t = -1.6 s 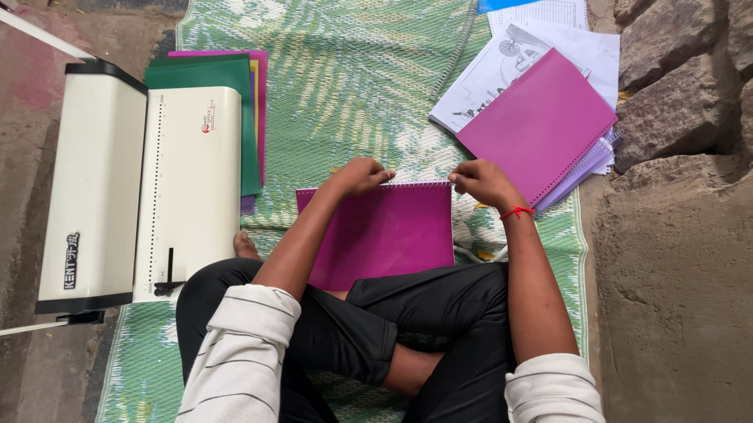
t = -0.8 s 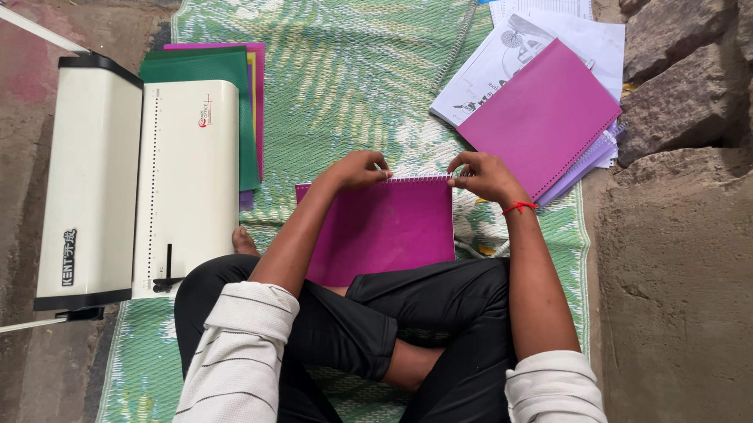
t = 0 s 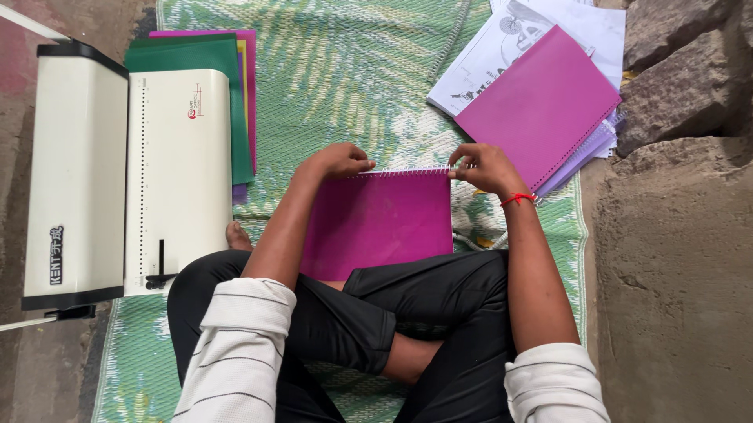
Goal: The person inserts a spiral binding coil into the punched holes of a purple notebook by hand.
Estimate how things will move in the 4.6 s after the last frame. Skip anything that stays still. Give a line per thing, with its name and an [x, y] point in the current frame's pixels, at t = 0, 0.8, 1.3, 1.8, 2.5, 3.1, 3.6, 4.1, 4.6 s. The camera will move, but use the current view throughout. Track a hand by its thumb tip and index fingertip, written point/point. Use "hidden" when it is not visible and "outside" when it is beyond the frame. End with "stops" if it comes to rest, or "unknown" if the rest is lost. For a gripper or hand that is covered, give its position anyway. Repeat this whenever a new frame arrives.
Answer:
left hand: [376, 165]/[368, 165] [382, 174]/[366, 171] [385, 173]/[365, 174] [381, 184]/[364, 176] [382, 174]/[382, 173] [384, 184]/[377, 173] [391, 174]/[375, 174] [390, 175]/[381, 163] [391, 179]/[374, 174]
right hand: [448, 177]/[453, 166] [446, 177]/[451, 167] [445, 165]/[448, 166] [447, 173]/[447, 159] [448, 168]/[450, 165] [447, 173]/[447, 165] [442, 164]/[458, 179] [443, 158]/[457, 181] [443, 165]/[454, 177]

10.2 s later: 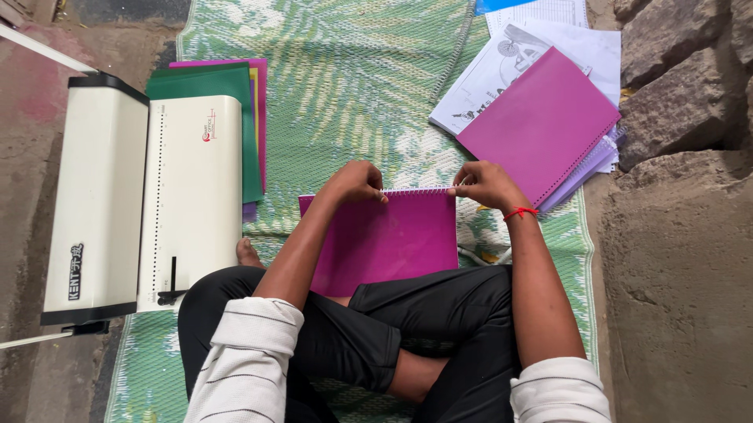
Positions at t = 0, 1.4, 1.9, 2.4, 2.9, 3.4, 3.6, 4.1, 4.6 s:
right hand: [449, 193]/[459, 188] [448, 183]/[456, 191] [448, 196]/[455, 180] [444, 190]/[450, 175] [451, 174]/[461, 195] [449, 175]/[457, 195] [451, 179]/[457, 192] stops

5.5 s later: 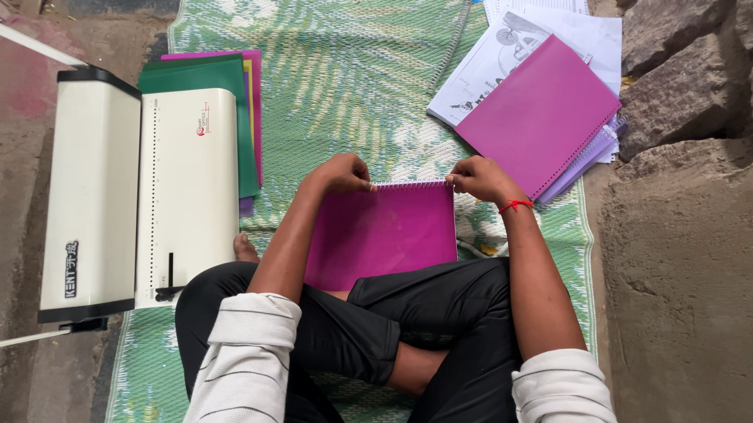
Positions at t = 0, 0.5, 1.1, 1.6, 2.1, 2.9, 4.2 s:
left hand: [373, 191]/[365, 185] [366, 187]/[367, 183] [366, 193]/[363, 189] [371, 176]/[368, 179] [373, 183]/[365, 183] stops
right hand: [447, 177]/[452, 182] [448, 176]/[453, 182] [449, 183]/[451, 179] [454, 171]/[460, 188] [458, 176]/[461, 175] [456, 170]/[458, 173] [464, 175]/[466, 180]

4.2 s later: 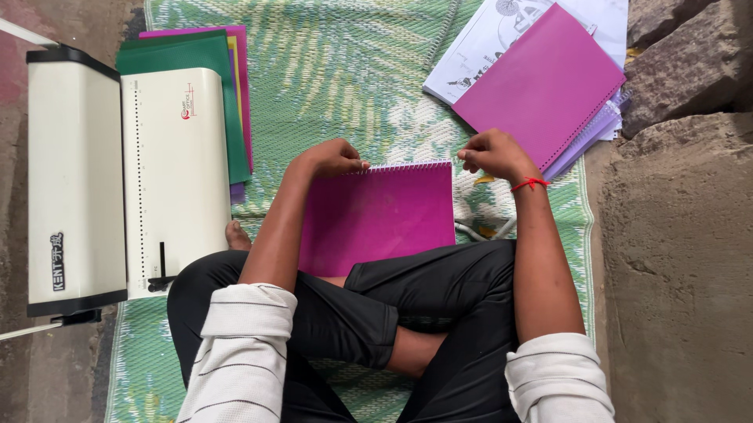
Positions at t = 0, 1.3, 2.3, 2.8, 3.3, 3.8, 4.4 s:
left hand: [368, 167]/[359, 167] [364, 170]/[353, 167] [365, 175]/[349, 168] [360, 176]/[347, 174] [348, 178]/[347, 167] [355, 183]/[343, 170] [357, 177]/[345, 172]
right hand: [460, 154]/[462, 159] [453, 150]/[455, 159] [449, 148]/[454, 152] [451, 158]/[455, 154] [448, 150]/[452, 160] [448, 173]/[452, 158] [443, 156]/[451, 163]

